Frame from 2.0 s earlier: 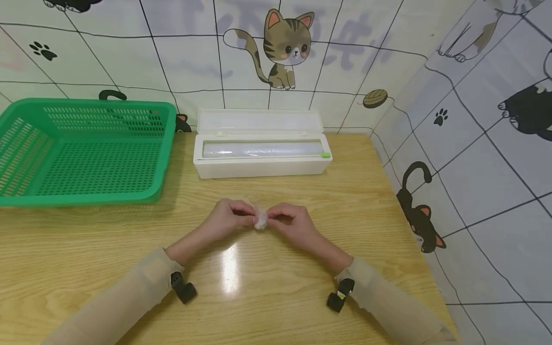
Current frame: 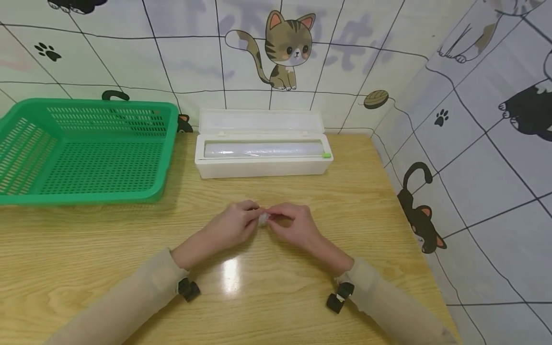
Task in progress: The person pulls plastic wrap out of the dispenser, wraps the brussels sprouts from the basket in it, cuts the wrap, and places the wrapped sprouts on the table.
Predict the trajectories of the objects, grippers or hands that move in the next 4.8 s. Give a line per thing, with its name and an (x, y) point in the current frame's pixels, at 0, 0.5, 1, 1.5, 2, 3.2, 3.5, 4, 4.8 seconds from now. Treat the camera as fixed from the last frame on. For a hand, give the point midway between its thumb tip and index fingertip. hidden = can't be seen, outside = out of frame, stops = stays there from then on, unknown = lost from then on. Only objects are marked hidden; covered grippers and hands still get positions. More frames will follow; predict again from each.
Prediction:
plastic-wrapped brussels sprout: (263, 219) (262, 220) (261, 220) (260, 222) (259, 220) (259, 221) (258, 223) (260, 223) (257, 206)

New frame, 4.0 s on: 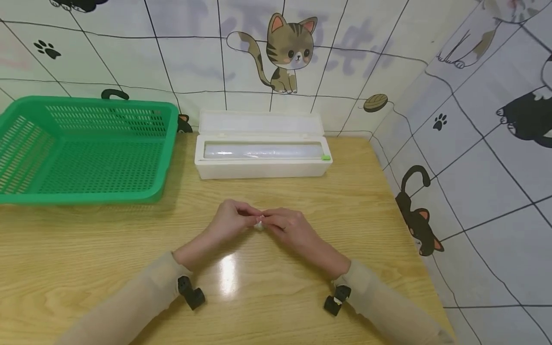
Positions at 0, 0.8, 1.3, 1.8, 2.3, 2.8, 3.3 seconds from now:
plastic-wrapped brussels sprout: (259, 224) (256, 207) (251, 203) stops
left hand: (265, 217) (259, 209) (249, 201) (254, 204) stops
right hand: (265, 223) (261, 211) (255, 204) stops

